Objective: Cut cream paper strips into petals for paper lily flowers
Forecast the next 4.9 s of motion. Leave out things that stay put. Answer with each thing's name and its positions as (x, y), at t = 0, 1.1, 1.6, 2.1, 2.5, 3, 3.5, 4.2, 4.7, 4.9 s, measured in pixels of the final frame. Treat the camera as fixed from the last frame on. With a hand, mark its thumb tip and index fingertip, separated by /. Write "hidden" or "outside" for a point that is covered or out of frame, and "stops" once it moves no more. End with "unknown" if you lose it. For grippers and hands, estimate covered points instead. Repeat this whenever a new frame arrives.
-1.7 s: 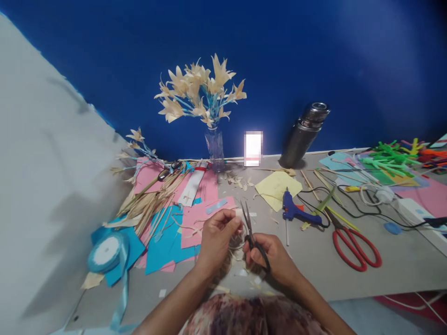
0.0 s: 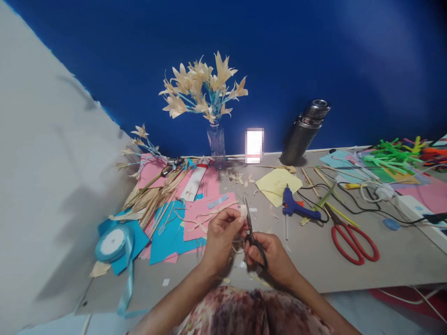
black-handled scissors: (251, 235) (251, 235) (250, 236) (253, 241) (257, 254) stops
small cream paper petal: (243, 211) (243, 210) (241, 211) (240, 213) (242, 229) (239, 227) stops
left hand: (246, 218)/(241, 221) (246, 216)/(241, 221) (242, 215)/(238, 221) (241, 218)/(235, 221) (241, 227)/(237, 227) (241, 225)/(233, 220) (240, 228)/(233, 220) stops
right hand: (244, 248)/(248, 256) (243, 248)/(247, 256) (243, 252)/(248, 260) (254, 256)/(251, 266) (260, 272)/(255, 278) (263, 276)/(260, 283) stops

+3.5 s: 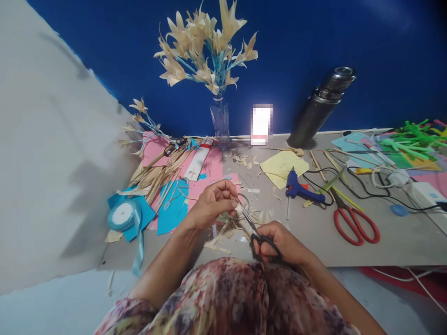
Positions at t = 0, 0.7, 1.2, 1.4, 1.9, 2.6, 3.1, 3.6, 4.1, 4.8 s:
left hand: (241, 205)/(235, 197) (241, 204)/(234, 197) (240, 206)/(235, 197) (241, 206)/(235, 198) (238, 201)/(230, 196) (240, 201)/(229, 196) (241, 199)/(229, 197) (237, 199)/(226, 197) (237, 196)/(225, 197) (242, 201)/(229, 204)
right hand: (260, 250)/(260, 256) (258, 248)/(259, 256) (258, 250)/(259, 256) (258, 250)/(259, 256) (256, 249)/(260, 257) (259, 249)/(260, 255) (255, 247)/(260, 255) (257, 248)/(263, 256) (249, 248)/(260, 255) (245, 246)/(258, 250)

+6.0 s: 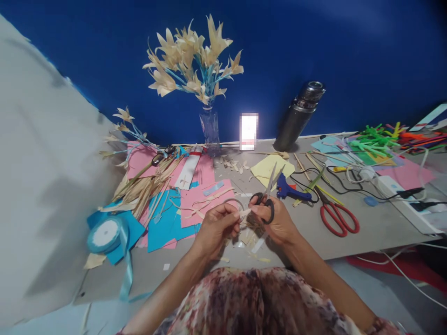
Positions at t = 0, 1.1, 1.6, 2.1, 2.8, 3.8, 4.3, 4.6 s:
black-handled scissors: (265, 197) (253, 202) (258, 205) (241, 219) (240, 227) (255, 207) (260, 200) (259, 223)
small cream paper petal: (244, 214) (234, 208) (237, 210) (230, 206) (230, 210) (234, 207) (235, 208) (233, 211)
left hand: (243, 214)/(237, 218) (234, 210)/(230, 212) (238, 210)/(235, 212) (231, 209)/(229, 211) (230, 212)/(226, 214) (233, 209)/(229, 210) (231, 206)/(228, 211) (231, 204)/(227, 211)
right hand: (250, 207)/(252, 207) (234, 208)/(237, 204) (240, 214)/(244, 209) (234, 232)/(241, 235) (233, 238)/(245, 247) (237, 217)/(241, 207) (244, 208)/(247, 208) (266, 239)/(258, 240)

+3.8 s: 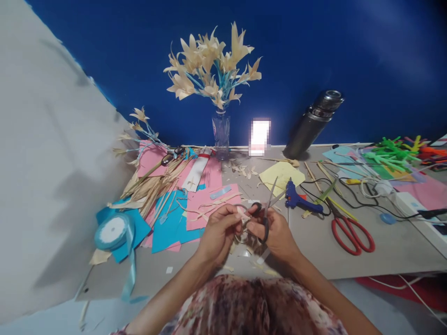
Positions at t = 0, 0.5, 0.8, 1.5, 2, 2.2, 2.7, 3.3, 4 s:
black-handled scissors: (265, 215) (271, 208) (270, 233) (272, 205) (264, 204) (264, 203) (264, 221) (263, 231) (257, 228)
small cream paper petal: (243, 214) (245, 215) (243, 219) (249, 211) (247, 212) (245, 212) (228, 198) (229, 200) (259, 214)
left hand: (243, 216)/(238, 217) (242, 213)/(238, 218) (242, 211)/(237, 218) (246, 210)/(242, 216) (244, 215)/(241, 218) (249, 219)/(244, 222) (231, 205)/(228, 206) (234, 209)/(231, 209) (260, 221)/(256, 224)
right hand: (246, 225)/(250, 214) (255, 216)/(256, 216) (279, 252)/(267, 251) (251, 211)/(256, 206) (247, 213)/(250, 208) (246, 212)/(249, 206) (254, 232)/(254, 232) (253, 244)/(254, 243) (254, 242)/(250, 245)

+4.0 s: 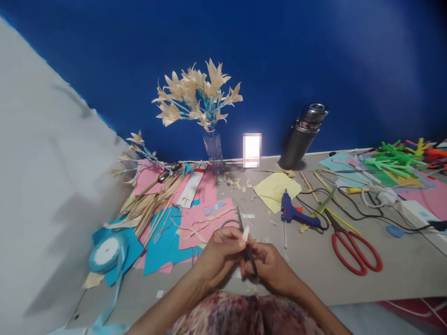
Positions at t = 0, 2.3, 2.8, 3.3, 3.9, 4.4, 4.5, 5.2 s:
black-handled scissors: (247, 248) hidden (315, 256) (316, 250) (325, 250) stops
long cream paper strip: (218, 217) (218, 217) (218, 213) (227, 211) (250, 232) (245, 244) (247, 245) (241, 257)
left hand: (246, 241)/(243, 245) (182, 216)/(185, 220) (202, 220)/(204, 225) (217, 224)/(216, 225) (236, 243)/(234, 246) (250, 256)/(242, 256) (252, 255)/(244, 256) (247, 265)/(240, 261)

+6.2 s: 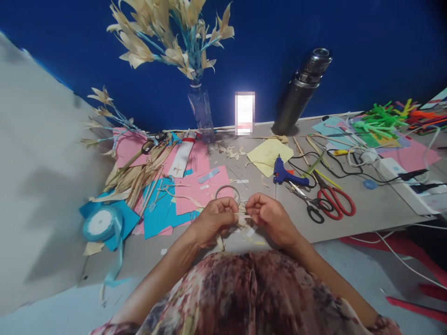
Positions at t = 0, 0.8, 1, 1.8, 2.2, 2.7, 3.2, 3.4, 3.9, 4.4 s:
long cream paper strip: (242, 217) (244, 210) (243, 213) (244, 214) (244, 217) (240, 217) (239, 220) (244, 218) (244, 213) (246, 205)
left hand: (243, 217)/(235, 215) (240, 218)/(240, 218) (243, 213)/(243, 213) (247, 217)/(239, 221) (248, 218)/(242, 225) (243, 223)/(239, 223) (247, 229)/(243, 222) (249, 219)/(243, 222) (248, 212)/(241, 219) (245, 205)/(237, 215)
right hand: (252, 210)/(248, 208) (247, 210)/(248, 206) (246, 211)/(247, 207) (247, 222)/(244, 205) (251, 220)/(245, 210) (252, 217)/(247, 211) (243, 218)/(243, 212) (247, 216)/(247, 212) (243, 215)/(246, 206) (247, 211)/(249, 198)

